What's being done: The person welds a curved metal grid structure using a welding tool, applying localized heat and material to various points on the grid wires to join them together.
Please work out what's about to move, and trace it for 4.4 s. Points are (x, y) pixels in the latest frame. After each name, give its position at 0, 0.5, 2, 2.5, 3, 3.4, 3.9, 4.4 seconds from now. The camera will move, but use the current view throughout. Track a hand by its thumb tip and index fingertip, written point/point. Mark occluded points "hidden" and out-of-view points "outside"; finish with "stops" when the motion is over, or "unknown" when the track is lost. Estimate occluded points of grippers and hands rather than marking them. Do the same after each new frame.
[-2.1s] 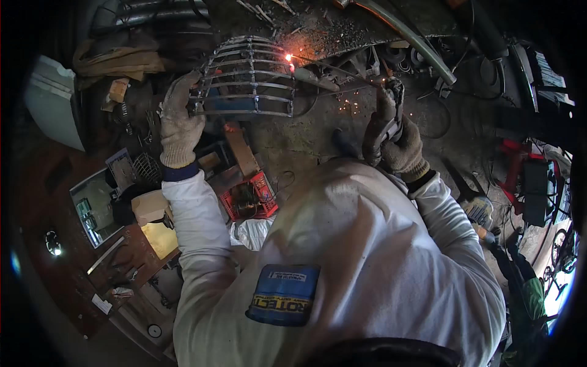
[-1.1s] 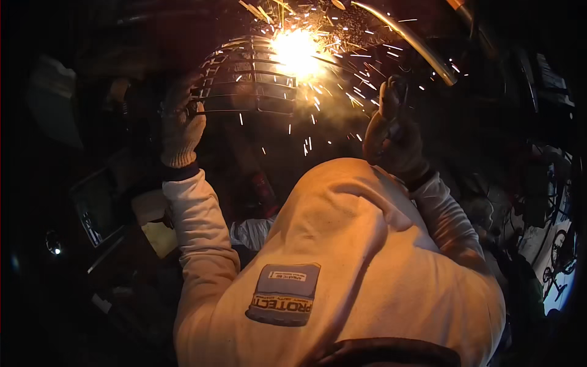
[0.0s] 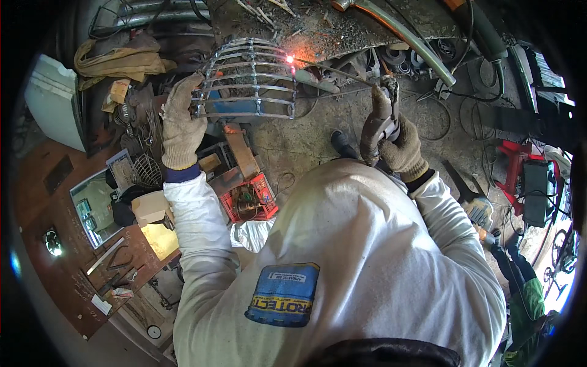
right hand: (375, 141)/(378, 114) (375, 135)/(373, 115) (375, 138)/(377, 114) (373, 139)/(375, 113) (368, 136)/(371, 112) (369, 135)/(371, 112) (367, 127)/(363, 118) (377, 128)/(373, 104)

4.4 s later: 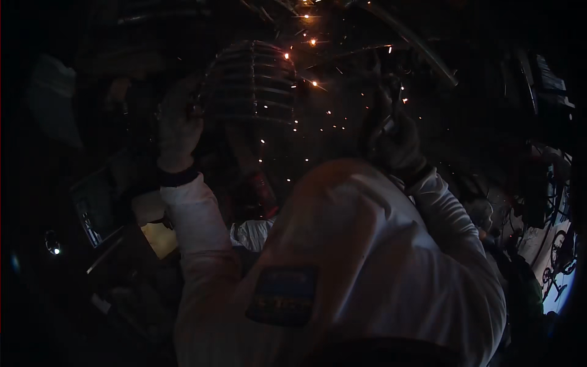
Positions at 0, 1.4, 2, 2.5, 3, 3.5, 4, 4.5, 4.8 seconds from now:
welding electrode holder with rod: (382, 114) (380, 113) (375, 113) (370, 113) (381, 115) (374, 114) (370, 112) (378, 111) (378, 114)
left hand: (195, 102)/(198, 78) (195, 106)/(195, 79) (190, 106)/(195, 76) (192, 101)/(193, 78) (196, 102)/(196, 80) (190, 111)/(194, 78) (191, 107)/(197, 80) (202, 102)/(199, 82) (201, 116)/(202, 93)
right hand: (376, 130)/(373, 105) (374, 129)/(377, 105) (369, 137)/(372, 112) (366, 138)/(367, 116) (372, 130)/(377, 99) (367, 138)/(369, 113) (363, 136)/(368, 118) (372, 131)/(370, 111) (373, 139)/(373, 114)

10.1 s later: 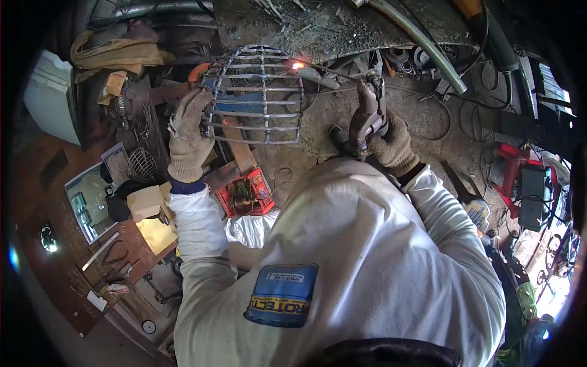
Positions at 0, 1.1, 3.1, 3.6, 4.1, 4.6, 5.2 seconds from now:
left hand: (201, 120)/(208, 92) (211, 119)/(210, 90) (202, 118)/(209, 94) (202, 119)/(206, 93) (219, 125)/(214, 110) stops

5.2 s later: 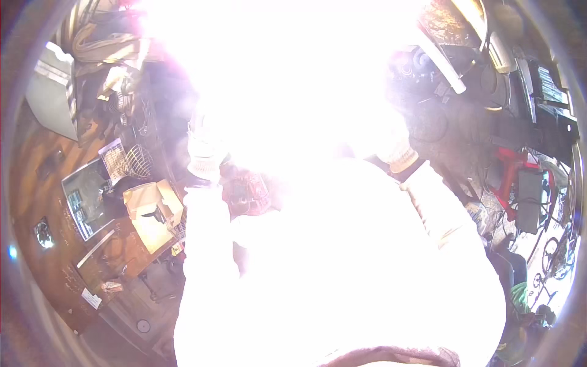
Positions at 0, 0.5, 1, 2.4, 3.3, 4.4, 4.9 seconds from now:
welding electrode holder with rod: (371, 105) (372, 102) (363, 102) (363, 101) (355, 97) (361, 99) (353, 98)
right hand: (363, 127)/(361, 112) (369, 124)/(366, 106) (361, 124)/(361, 104) (360, 119)/(363, 94) (349, 121)/(351, 108) (358, 118)/(356, 99) (353, 117)/(352, 97)

